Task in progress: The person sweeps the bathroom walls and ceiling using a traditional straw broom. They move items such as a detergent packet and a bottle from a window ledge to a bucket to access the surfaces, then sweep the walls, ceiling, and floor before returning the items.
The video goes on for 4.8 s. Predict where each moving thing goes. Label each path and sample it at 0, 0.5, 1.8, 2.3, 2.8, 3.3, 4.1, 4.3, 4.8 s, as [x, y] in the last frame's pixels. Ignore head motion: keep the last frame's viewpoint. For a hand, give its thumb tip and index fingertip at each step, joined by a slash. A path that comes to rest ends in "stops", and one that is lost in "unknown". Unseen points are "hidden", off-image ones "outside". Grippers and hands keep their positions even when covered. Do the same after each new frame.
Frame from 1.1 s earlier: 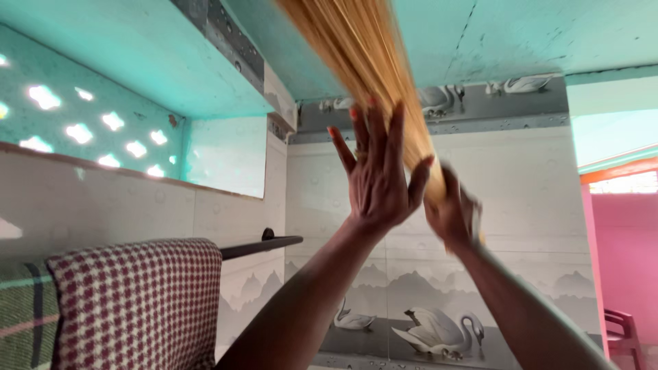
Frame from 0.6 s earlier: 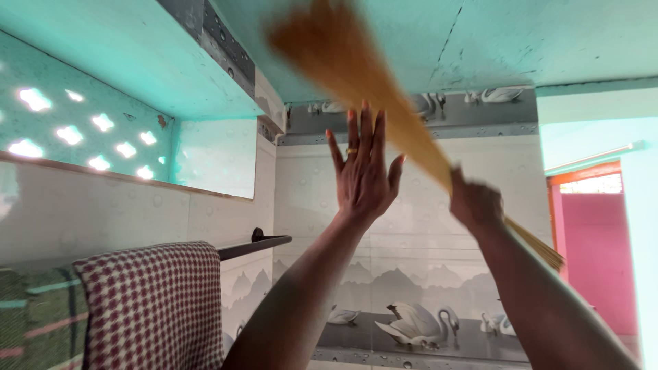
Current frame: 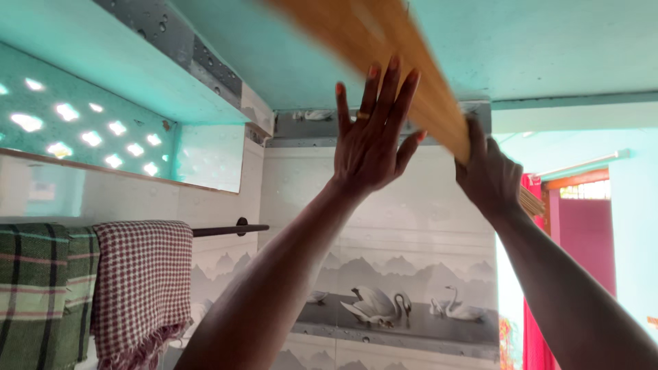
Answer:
straw broom: [432, 105] [427, 204] [483, 175] [465, 226] [440, 265] [382, 271] [372, 334] outside [421, 353]
left hand: [424, 130]/[411, 76] [454, 173]/[454, 112] [479, 159]/[458, 77] [467, 185]/[455, 113] [469, 208]/[459, 142] [422, 223]/[409, 170] [381, 260]/[365, 223] [370, 275]/[356, 240] [375, 292]/[361, 261]
right hand: [459, 155]/[472, 119] [464, 240]/[462, 215] [496, 250]/[516, 235] [496, 285]/[508, 257] [462, 307]/[466, 281] [381, 270]/[378, 257] [406, 359]/[403, 343] outside outside

